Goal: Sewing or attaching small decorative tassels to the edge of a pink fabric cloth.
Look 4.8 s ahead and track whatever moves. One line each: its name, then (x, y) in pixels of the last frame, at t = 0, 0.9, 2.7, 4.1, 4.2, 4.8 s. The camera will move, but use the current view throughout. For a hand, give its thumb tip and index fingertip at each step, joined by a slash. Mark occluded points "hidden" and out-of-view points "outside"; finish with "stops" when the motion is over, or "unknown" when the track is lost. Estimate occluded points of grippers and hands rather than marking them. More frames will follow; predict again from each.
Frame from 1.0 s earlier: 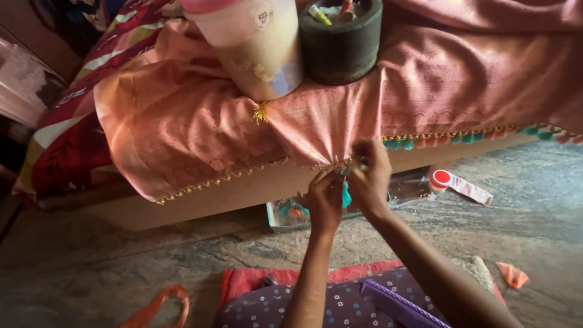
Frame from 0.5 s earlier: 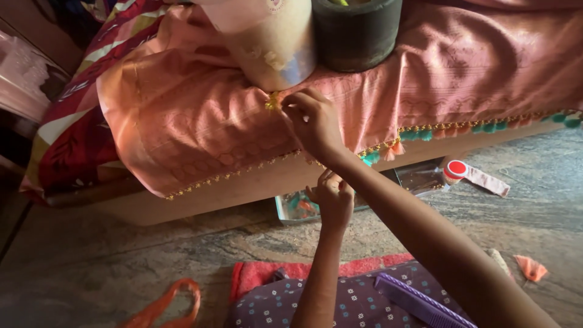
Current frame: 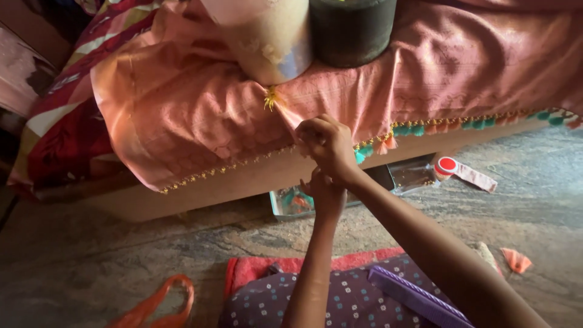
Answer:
left hand: (345, 172)/(334, 163) (340, 165)/(340, 166) (333, 161)/(336, 163) (337, 163)/(341, 164) (338, 162)/(341, 164) (340, 165)/(348, 168)
right hand: (302, 134)/(301, 129) (296, 124)/(291, 126) outside unknown

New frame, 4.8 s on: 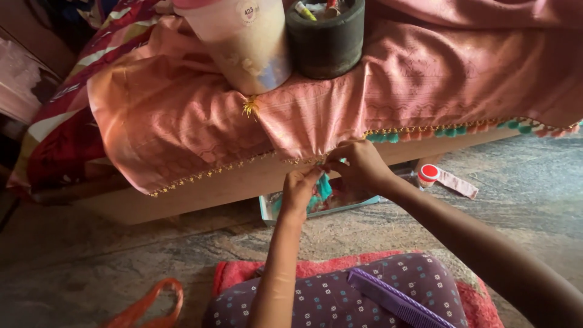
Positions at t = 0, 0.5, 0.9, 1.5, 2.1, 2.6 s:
teal tassel: (323, 186) (320, 168) (321, 176) (323, 187) (308, 170) (321, 188)
left hand: (321, 167)/(329, 171) (322, 170)/(325, 172) (316, 172)/(313, 171) (315, 170)/(318, 165) (311, 171)/(308, 171) (313, 172)/(318, 170)
right hand: (327, 169)/(327, 163) (309, 143)/(308, 147) (286, 151)/(287, 145) (326, 181)/(322, 172) (285, 151)/(290, 153) (321, 176)/(318, 170)

